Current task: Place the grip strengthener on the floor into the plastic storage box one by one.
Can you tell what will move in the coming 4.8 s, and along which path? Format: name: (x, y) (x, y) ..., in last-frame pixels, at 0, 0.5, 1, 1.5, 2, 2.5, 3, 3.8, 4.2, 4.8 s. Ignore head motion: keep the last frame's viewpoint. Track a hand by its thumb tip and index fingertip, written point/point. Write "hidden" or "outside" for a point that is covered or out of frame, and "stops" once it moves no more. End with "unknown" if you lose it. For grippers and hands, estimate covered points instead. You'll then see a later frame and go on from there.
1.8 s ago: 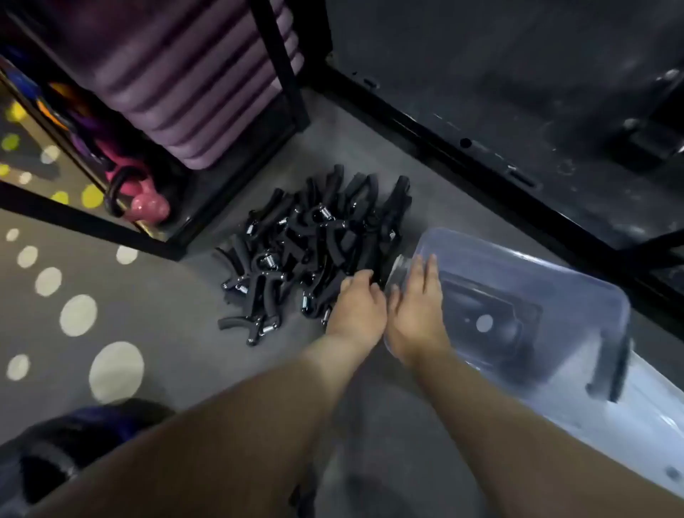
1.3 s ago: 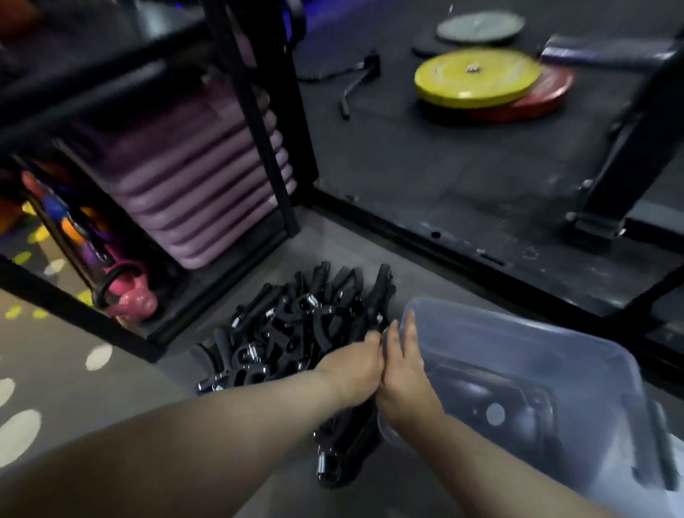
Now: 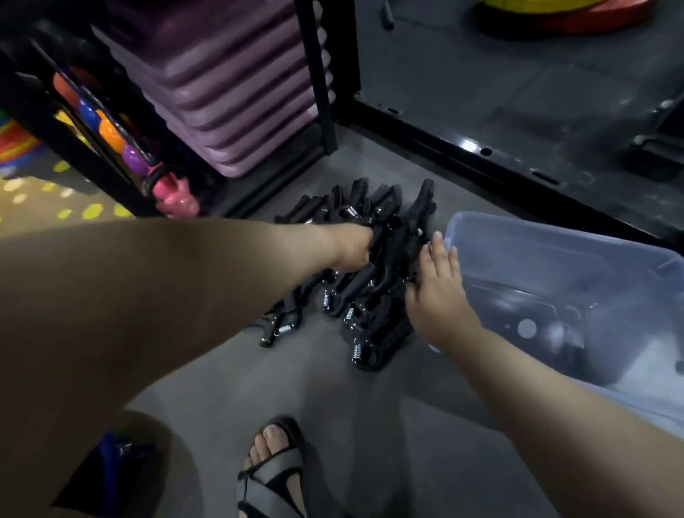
black grip strengthener: (352, 287) (352, 287) (352, 287) (383, 281) (401, 243) (450, 245) (516, 286) (483, 317) (474, 311) (462, 304)
left hand: (363, 252)/(364, 247) (370, 286)/(372, 265) (366, 317)/(365, 285) (376, 290)/(366, 283) (388, 206)/(403, 224) (427, 193)/(444, 218) (456, 263)/(454, 254) (437, 272)/(441, 237) stops
right hand: (416, 281)/(429, 244) (419, 279)/(429, 240) (419, 276)/(426, 235) (419, 275)/(431, 238) (422, 274)/(426, 236) (431, 258)/(438, 218) (506, 263)/(501, 291) (476, 317)/(479, 316) (490, 334)/(490, 337) (460, 327)/(460, 328)

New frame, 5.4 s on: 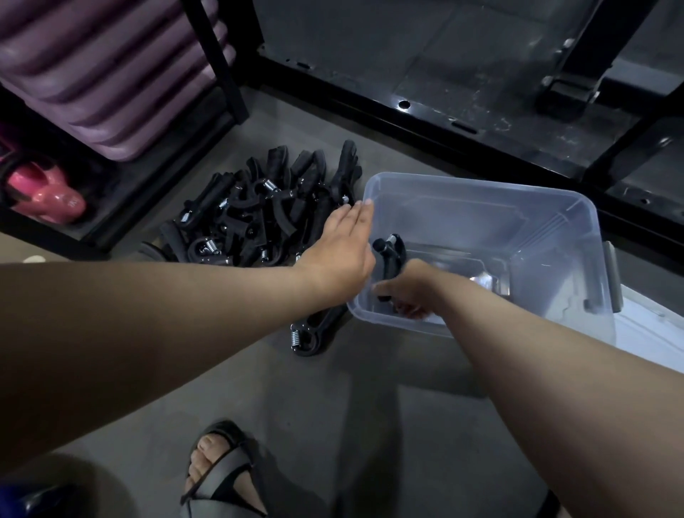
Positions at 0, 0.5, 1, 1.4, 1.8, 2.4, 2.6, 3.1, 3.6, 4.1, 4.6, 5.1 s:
black grip strengthener: (389, 263) (401, 272) (401, 270) (401, 254) stops
black grip strengthener: (306, 296) (306, 296) (306, 296) (306, 296) (306, 296) (319, 302) (322, 303) (351, 330) (279, 269) (310, 259) (432, 242) (470, 260)
left hand: (362, 242)/(362, 200) (359, 241)/(361, 197) (361, 243)/(360, 201) (360, 236)/(357, 193) (296, 275)/(293, 273) (326, 300)/(306, 299) (325, 288)/(316, 284) (362, 307)/(358, 293) (295, 243)/(295, 244) (316, 208)/(323, 223) (362, 249)/(371, 261) (372, 270)/(378, 249)
right hand: (383, 290)/(391, 298) (396, 309)/(407, 311) (403, 295)/(417, 279) (375, 210)/(371, 210) (350, 214)/(363, 193) (349, 212)/(372, 190) (348, 210)/(371, 189) (344, 213)/(367, 196) (341, 215)/(367, 203) (336, 244)/(326, 164) (398, 246)/(408, 228) (467, 255)/(466, 265)

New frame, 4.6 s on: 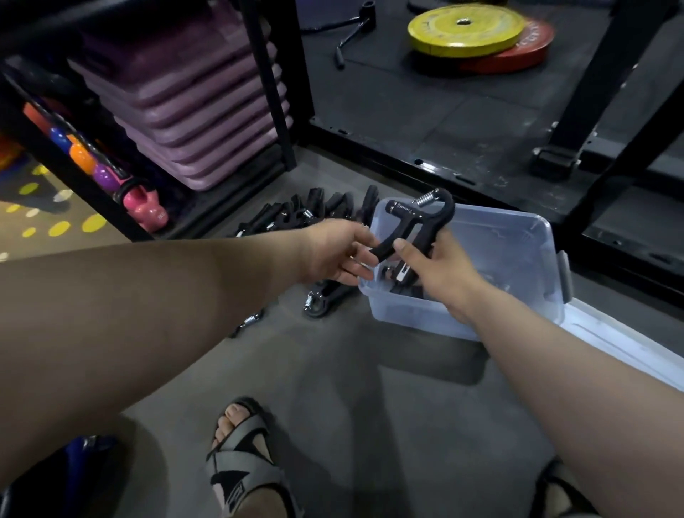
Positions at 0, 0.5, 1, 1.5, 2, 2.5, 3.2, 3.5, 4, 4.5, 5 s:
black grip strengthener: (417, 232) (456, 266) (448, 280) (442, 285) (438, 271) stops
black grip strengthener: hidden hidden (319, 233) (319, 233) (319, 233) (319, 233) (319, 233) (318, 219) (315, 212) (334, 200) (365, 203)
left hand: (372, 242)/(378, 252) (380, 267)/(386, 256) (378, 248)/(381, 223) (379, 247)/(381, 223) (334, 229)/(323, 214) (335, 242)/(320, 232) (329, 241)/(313, 223) (323, 228)/(321, 232) (311, 202)/(308, 197) (324, 203)/(334, 210) (349, 226)/(362, 225)
right hand: (397, 242)/(407, 234) (457, 268)/(456, 276) (460, 288)/(458, 295) (448, 288)/(446, 290) (350, 232)/(362, 208) (354, 234)/(366, 207) (352, 235)/(364, 206) (352, 236)/(363, 207) (353, 236)/(363, 207) (355, 236)/(364, 208) (367, 215)/(376, 206)

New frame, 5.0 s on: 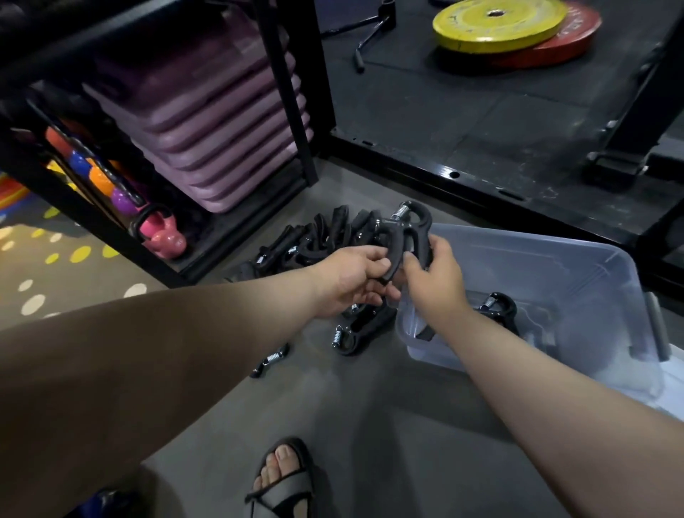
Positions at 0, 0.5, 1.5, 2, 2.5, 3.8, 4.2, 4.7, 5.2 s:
black grip strengthener: (406, 237) (467, 292) (440, 313) (443, 310) (442, 309) (451, 303) stops
black grip strengthener: hidden (352, 260) (352, 260) (352, 260) (352, 260) (352, 260) (352, 260) (357, 252) (358, 246)
left hand: (388, 263)/(403, 261) (414, 294)/(415, 267) (411, 301)/(414, 259) (411, 300)/(415, 259) (410, 300)/(415, 260) (356, 287)/(347, 277) (361, 277)/(353, 245) (357, 259)/(348, 251) (364, 207)/(381, 236)
right hand: (408, 249)/(417, 237) (478, 296)/(474, 301) (449, 324)/(469, 317) (441, 333)/(458, 321) (444, 332)/(457, 319) (391, 261)/(406, 231) (392, 260)/(408, 230) (391, 261)/(406, 232) (395, 274)/(396, 243)

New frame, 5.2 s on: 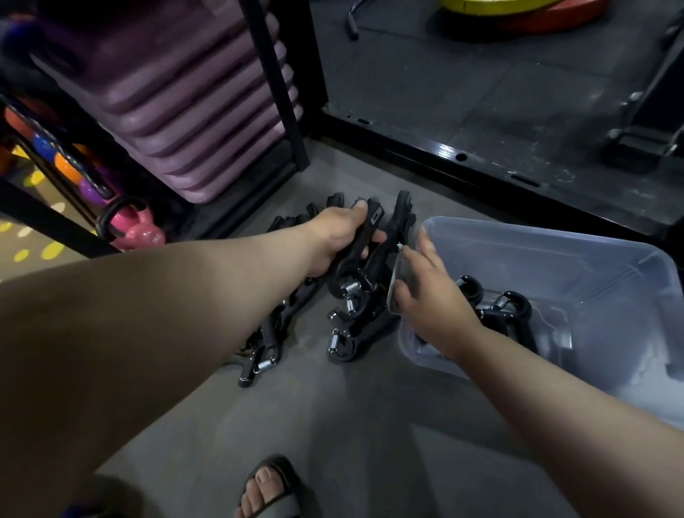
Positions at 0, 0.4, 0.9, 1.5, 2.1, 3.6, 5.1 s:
black grip strengthener: (357, 250) (370, 240) (486, 298) (571, 287) (590, 327) (515, 328) (517, 312)
left hand: (363, 200)/(382, 234) (356, 171)/(378, 202) (417, 223)/(442, 212) (467, 247)/(480, 272) (503, 316)/(524, 317) (423, 285)/(435, 254) (364, 302)/(358, 293)
right hand: (399, 279)/(400, 242) (404, 298)/(410, 249) (460, 292)/(465, 254) (623, 234)/(544, 263) (561, 285)/(513, 285) (526, 331)/(524, 332) (395, 266)/(397, 234)

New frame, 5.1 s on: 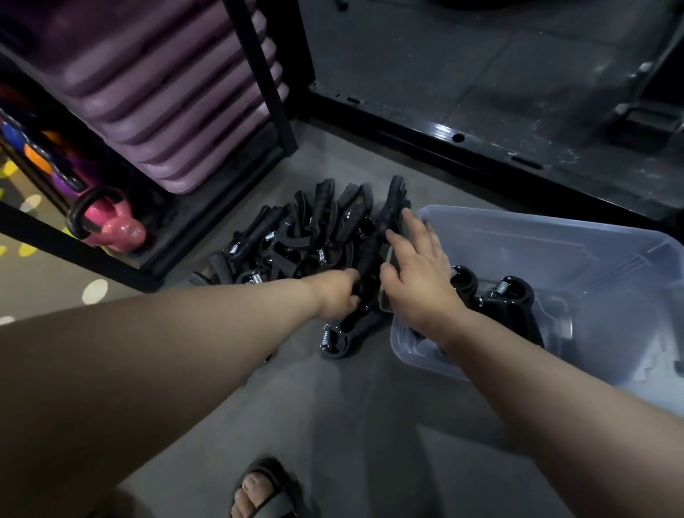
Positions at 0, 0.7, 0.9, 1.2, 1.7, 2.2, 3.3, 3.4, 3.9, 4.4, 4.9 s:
black grip strengthener: (364, 274) (366, 267) (365, 261) (351, 245) (349, 226) (413, 288) (448, 304) (447, 304) (446, 303) (447, 302) (433, 330)
left hand: (355, 298)/(349, 288) (367, 297)/(350, 268) (370, 278)/(347, 260) (333, 215)/(325, 217) (297, 172)/(299, 182) (403, 204)/(406, 219) (418, 285)/(426, 254) (418, 285)/(426, 254) (418, 287)/(428, 255) (418, 286)/(427, 254) (365, 247)/(354, 223)
right hand: (387, 261)/(389, 226) (386, 261)/(385, 230) (385, 263)/(385, 230) (388, 264)/(388, 229) (393, 275)/(396, 237) (438, 254)/(426, 271) (456, 305)/(475, 305) (457, 313)/(473, 306) (459, 312)/(480, 301) (461, 309)/(483, 300) (412, 237)/(423, 210)

